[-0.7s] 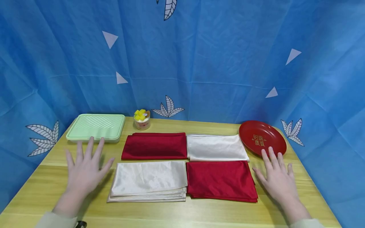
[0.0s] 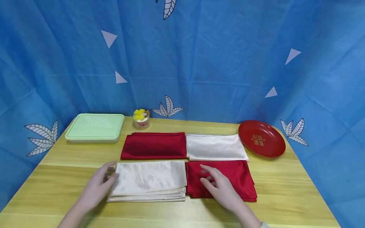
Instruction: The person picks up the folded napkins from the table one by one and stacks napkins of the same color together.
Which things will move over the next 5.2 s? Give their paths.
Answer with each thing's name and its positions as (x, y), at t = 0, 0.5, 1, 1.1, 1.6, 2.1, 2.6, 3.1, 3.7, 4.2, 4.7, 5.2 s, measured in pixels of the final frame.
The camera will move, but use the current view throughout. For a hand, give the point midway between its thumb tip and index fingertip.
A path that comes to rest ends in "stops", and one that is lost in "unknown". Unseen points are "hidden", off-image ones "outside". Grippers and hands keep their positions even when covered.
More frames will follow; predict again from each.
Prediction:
folded cream satin napkin: (149, 181) (149, 181) (149, 181) (149, 181) (148, 181) (155, 168) (193, 155) (214, 146) (215, 146) stops
left hand: (120, 166) (121, 169) (127, 172) (128, 172) (128, 175) (133, 165) (172, 152) (193, 143) (194, 140) (187, 149) (188, 166) (191, 172)
right hand: (201, 172) (184, 173) (180, 176) (179, 177) (175, 181) (182, 167) (218, 152) (236, 143) (241, 142) (246, 151) (245, 169) (244, 172)

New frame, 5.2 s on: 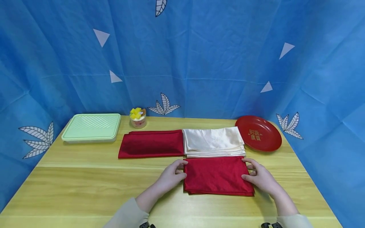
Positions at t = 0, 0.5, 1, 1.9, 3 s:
folded red satin napkin: (218, 175) (217, 177) (216, 181) (178, 158) (153, 143)
left hand: (188, 169) (197, 173) (198, 178) (159, 154) (130, 135)
right hand: (241, 167) (237, 172) (235, 175) (202, 153) (178, 134)

